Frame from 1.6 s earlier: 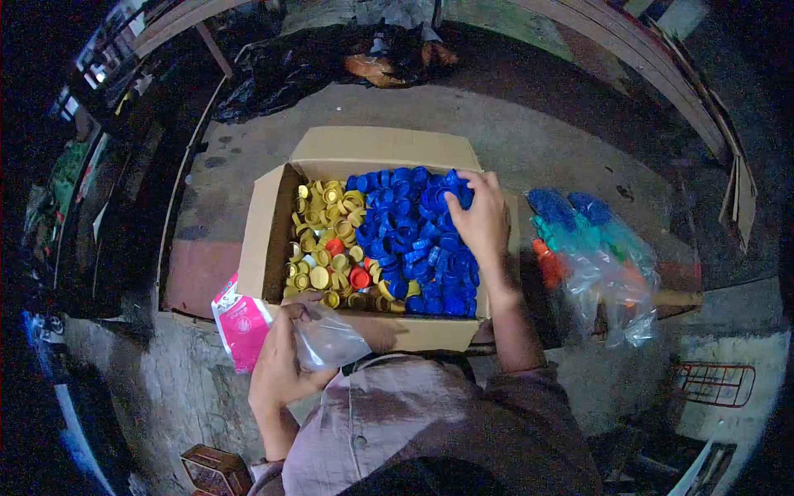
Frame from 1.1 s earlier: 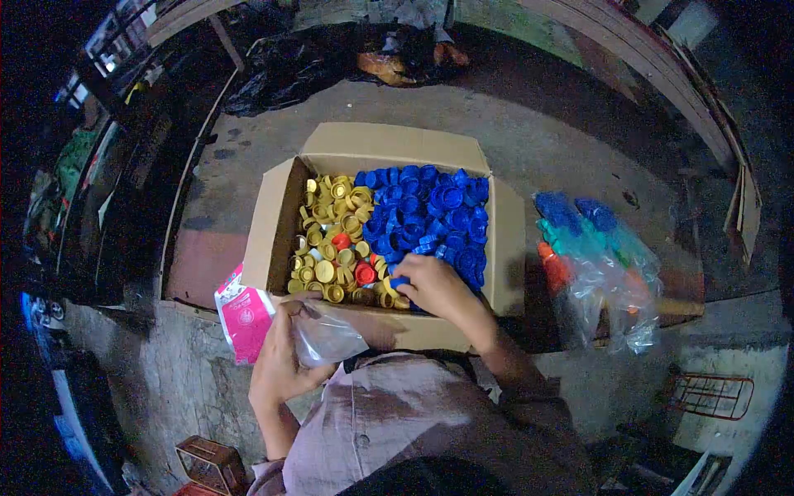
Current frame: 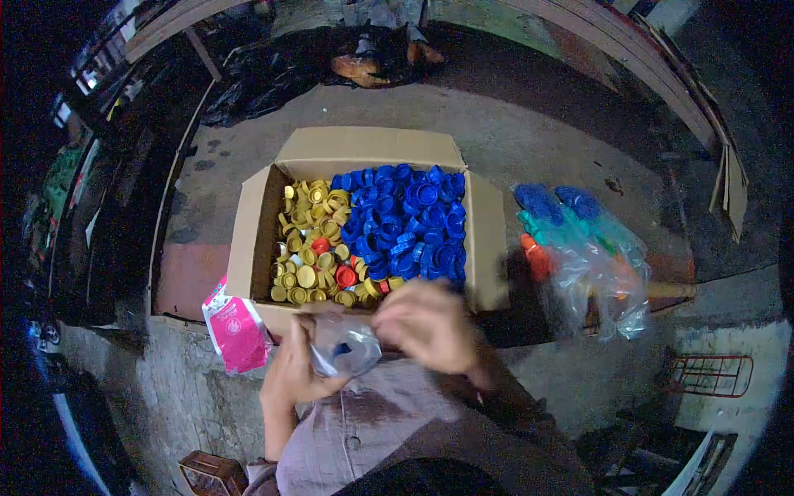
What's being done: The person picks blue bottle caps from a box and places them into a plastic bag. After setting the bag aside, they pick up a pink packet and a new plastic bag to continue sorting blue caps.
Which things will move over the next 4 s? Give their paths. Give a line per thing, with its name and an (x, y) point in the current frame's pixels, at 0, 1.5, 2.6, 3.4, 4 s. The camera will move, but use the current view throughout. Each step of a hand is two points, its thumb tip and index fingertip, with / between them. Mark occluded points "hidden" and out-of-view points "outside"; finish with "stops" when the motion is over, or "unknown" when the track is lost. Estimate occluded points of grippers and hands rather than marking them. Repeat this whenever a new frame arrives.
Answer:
clear plastic bag: (342, 345) (356, 333) (340, 337) (342, 338) (335, 333)
blue bottle cap: hidden hidden (438, 285) (351, 338) (332, 343)
left hand: (346, 371)/(304, 310) (354, 362)/(327, 308) (339, 363)/(316, 307) (350, 364)/(322, 319) (348, 362)/(313, 318)
right hand: (387, 328)/(388, 312) (453, 269)/(458, 259) (452, 286)/(441, 264) (356, 344)/(360, 318) (347, 346)/(348, 320)

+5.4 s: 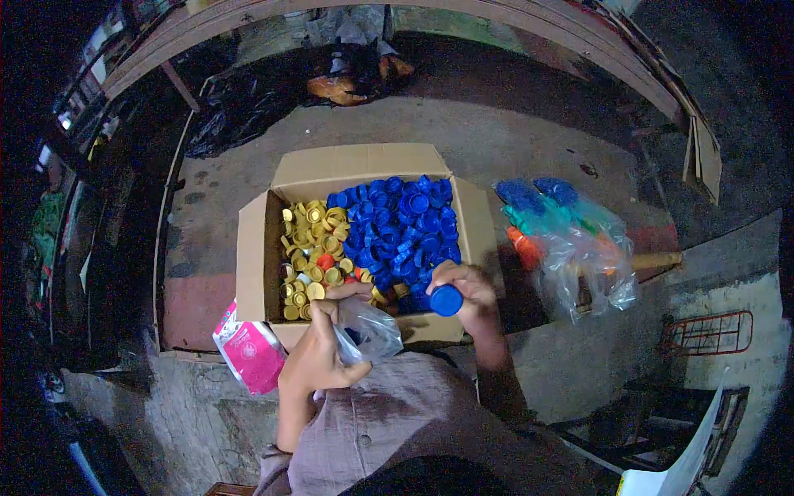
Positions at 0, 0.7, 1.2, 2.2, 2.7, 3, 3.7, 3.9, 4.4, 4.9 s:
clear plastic bag: (366, 331) (359, 333) (361, 325) (351, 323) (356, 323) (358, 325) (356, 324) (357, 324) (359, 324) (362, 339)
blue bottle cap: hidden hidden hidden hidden (427, 281) (392, 316) hidden hidden hidden hidden
blue bottle cap: hidden hidden hidden hidden hidden hidden hidden hidden (428, 294) (387, 326)
left hand: (365, 356)/(334, 321) (356, 355)/(330, 323) (358, 347)/(332, 314) (355, 343)/(319, 294) (350, 347)/(323, 313) (361, 348)/(332, 315) (357, 346)/(328, 315) (357, 346)/(329, 313) (359, 349)/(333, 311) (368, 357)/(346, 315)
right hand: (441, 295)/(437, 285) (460, 251)/(461, 244) (441, 281)/(430, 279) (433, 286)/(437, 269) (436, 295)/(436, 287) (403, 329)/(402, 317) (436, 289)/(442, 274) (438, 283)/(442, 271) (415, 293)/(405, 301) (382, 326)/(384, 316)

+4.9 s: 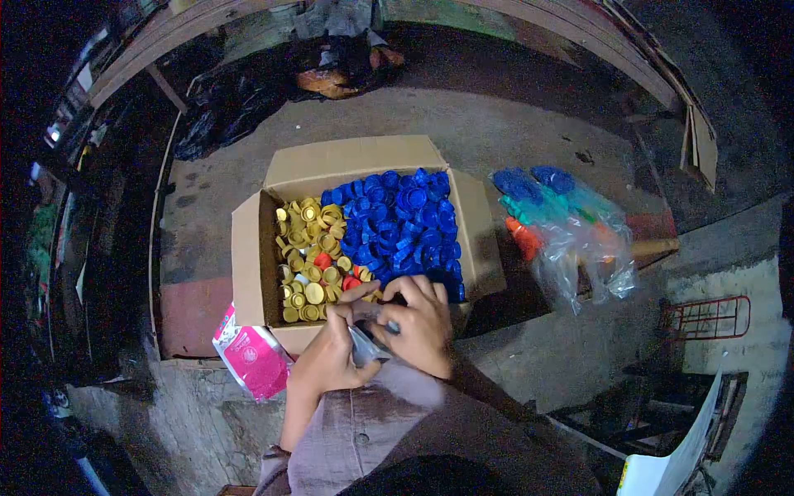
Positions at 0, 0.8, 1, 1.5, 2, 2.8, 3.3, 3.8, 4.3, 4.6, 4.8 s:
clear plastic bag: (366, 342) (353, 325) stops
large blue cap: hidden (452, 259) (454, 231) (437, 182) stops
blue bottle cap: hidden hidden hidden hidden hidden hidden hidden (428, 203) (422, 217) (398, 270) hidden
left hand: (372, 360)/(349, 319) (353, 344)/(325, 310) (353, 343)/(324, 308) (344, 343)/(305, 281) (348, 349)/(297, 289) (349, 342)/(320, 309) (346, 343)/(306, 278) (348, 341)/(307, 272) (351, 340)/(323, 301) (349, 342)/(321, 313) (348, 343)/(319, 313)
right hand: (385, 327)/(388, 317) (454, 257)/(460, 254) (459, 230)/(467, 227) (450, 180)/(455, 175) (424, 200)/(421, 191) (439, 200)/(440, 197) (405, 209)/(413, 208) (417, 203)/(421, 203) (443, 216)/(436, 223) (417, 270)/(417, 272) (429, 250)/(432, 251)

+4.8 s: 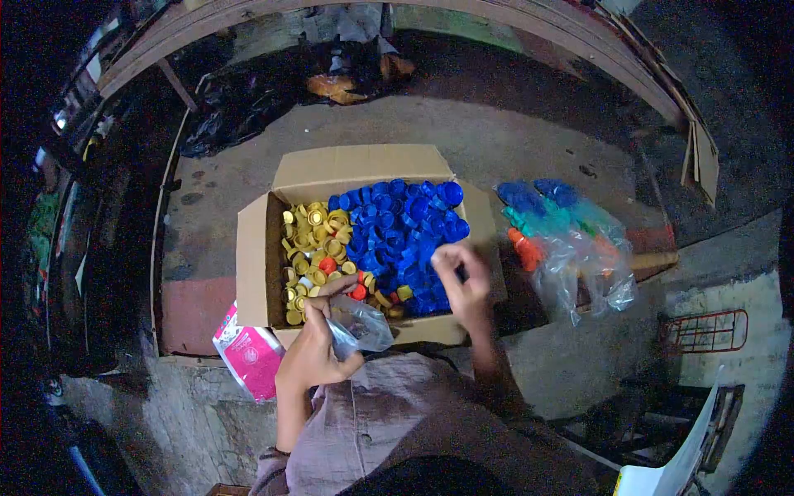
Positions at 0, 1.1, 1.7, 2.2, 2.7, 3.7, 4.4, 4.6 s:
clear plastic bag: (360, 326) (355, 327) (355, 329) (357, 329) (367, 341) (361, 334) (352, 334) (349, 333)
large blue cap: hidden (420, 266) (411, 264) (411, 264) (411, 264) (411, 264) (408, 268) (450, 270)
blue bottle cap: hidden hidden (432, 280) (434, 275) (362, 340) hidden hidden hidden
left hand: (353, 346)/(326, 316) (350, 352)/(324, 317) (352, 348)/(327, 296) (355, 348)/(317, 284) (364, 367)/(340, 321) (359, 354)/(331, 324) (351, 354)/(321, 299) (350, 353)/(319, 299)
right hand: (436, 259)/(438, 260) (424, 277)/(429, 262) (430, 285)/(436, 269) (438, 285)/(429, 293) (394, 330)/(388, 319) (453, 269)/(454, 277) (403, 277)/(419, 259) (442, 279)/(454, 260)

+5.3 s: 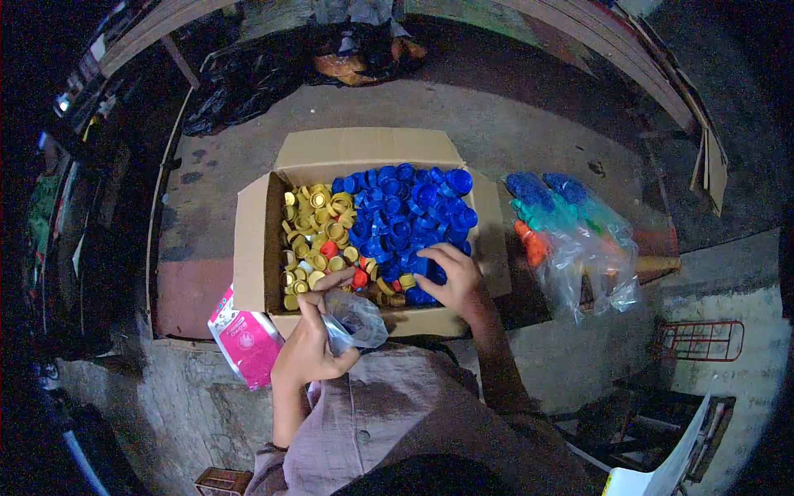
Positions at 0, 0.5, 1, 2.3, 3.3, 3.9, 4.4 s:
blue bottle cap: (422, 267) (393, 305) hidden hidden hidden hidden hidden
left hand: (354, 341)/(324, 311) (354, 343)/(325, 296) (353, 343)/(323, 314) (349, 347)/(318, 301) (354, 341)/(328, 308) (351, 346)/(321, 301) (352, 347)/(317, 293)
right hand: (419, 277)/(420, 253) (388, 324)/(390, 290) (438, 250)/(451, 242) (412, 270)/(424, 251) (441, 275)/(443, 264) (451, 271)/(447, 261) (421, 278)/(438, 267)

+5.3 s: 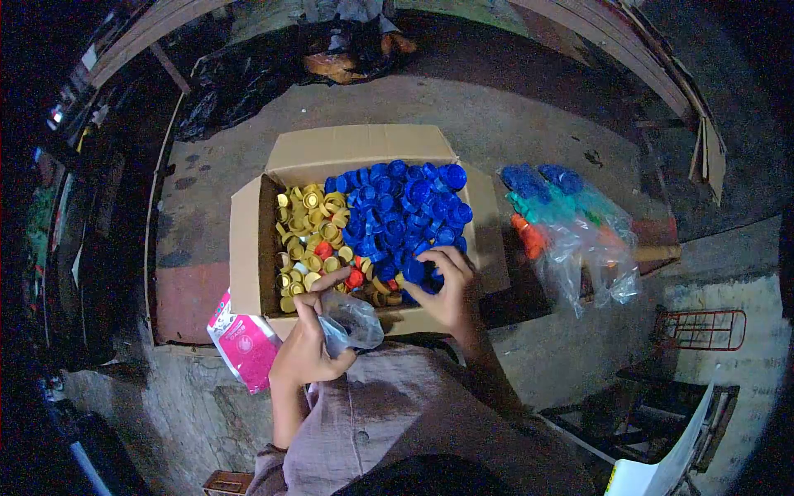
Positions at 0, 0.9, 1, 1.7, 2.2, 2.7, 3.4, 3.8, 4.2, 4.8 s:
clear plastic bag: (349, 324) (348, 322) (349, 322) (345, 321) (344, 319) (338, 325) (341, 318) (342, 320) (338, 325) (329, 324)
blue bottle cap: hidden hidden hidden hidden (420, 262) (332, 319) hidden hidden hidden hidden
blue bottle cap: hidden hidden hidden hidden hidden hidden (422, 253) (385, 285) hidden hidden
left hand: (347, 349)/(305, 290) (346, 348)/(315, 296) (348, 345)/(317, 283) (345, 341)/(317, 306) (345, 339)/(316, 304) (339, 343)/(309, 292) (337, 338)/(310, 287) (342, 335)/(311, 293) (342, 340)/(308, 297) (328, 341)/(296, 301)
right hand: (408, 286)/(418, 263) (429, 265)/(431, 280) (432, 267)/(432, 286) (401, 263)/(413, 259) (431, 266)/(427, 280) (375, 297)/(374, 284) (438, 250)/(444, 268) (397, 292)/(401, 304) (361, 334)/(353, 327) (393, 273)/(390, 276)

